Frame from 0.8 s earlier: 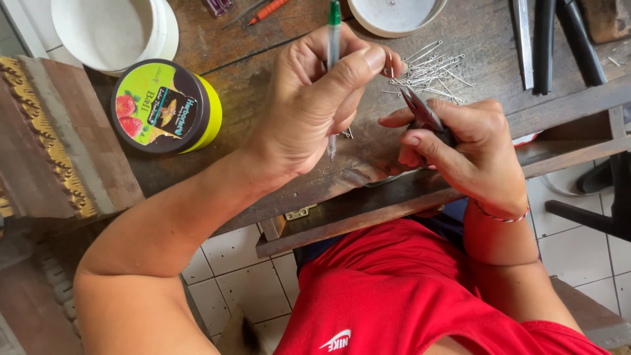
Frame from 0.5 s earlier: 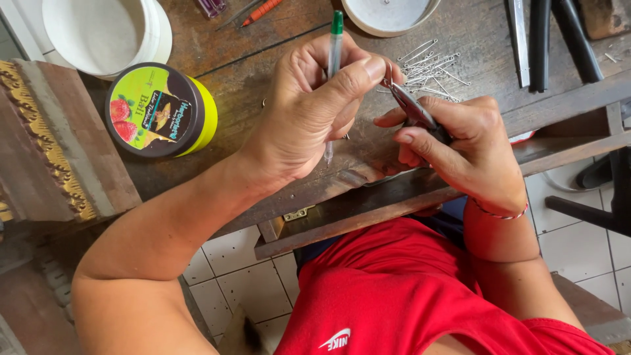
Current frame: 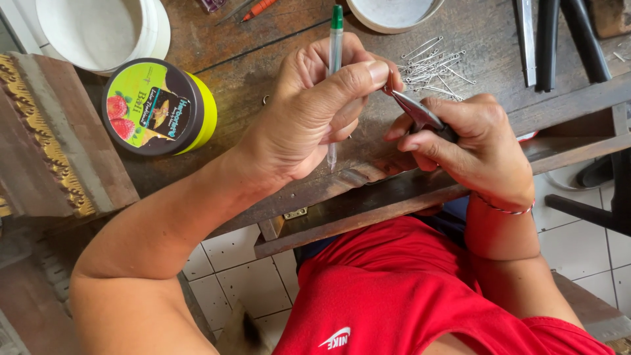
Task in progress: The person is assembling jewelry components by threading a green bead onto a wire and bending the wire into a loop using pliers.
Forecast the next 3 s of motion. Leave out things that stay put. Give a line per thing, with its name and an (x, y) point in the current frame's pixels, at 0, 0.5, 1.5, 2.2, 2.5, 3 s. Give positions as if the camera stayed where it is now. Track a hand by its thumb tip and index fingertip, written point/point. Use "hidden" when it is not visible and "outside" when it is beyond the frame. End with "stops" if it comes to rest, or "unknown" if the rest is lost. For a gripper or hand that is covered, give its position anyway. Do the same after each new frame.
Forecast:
clear pen with green tip: (334, 71) (332, 69) (347, 79) (345, 84) (346, 85) (354, 105)
small metal pliers: (423, 115) (444, 110) (458, 97) (436, 99) (473, 95) (468, 120)
thin silver wire pin: (389, 83) (401, 63) (404, 64) (399, 68) (393, 72) (399, 101)
left hand: (379, 72)/(366, 80) (388, 55)/(399, 67) (401, 81)/(401, 89) (389, 79)/(381, 97) (394, 85)/(381, 110) (386, 104)/(365, 118)
right hand: (400, 142)/(392, 137) (424, 128)/(397, 118) (440, 89)/(441, 70) (438, 87)/(426, 68) (445, 81)/(443, 53) (408, 97)/(423, 97)

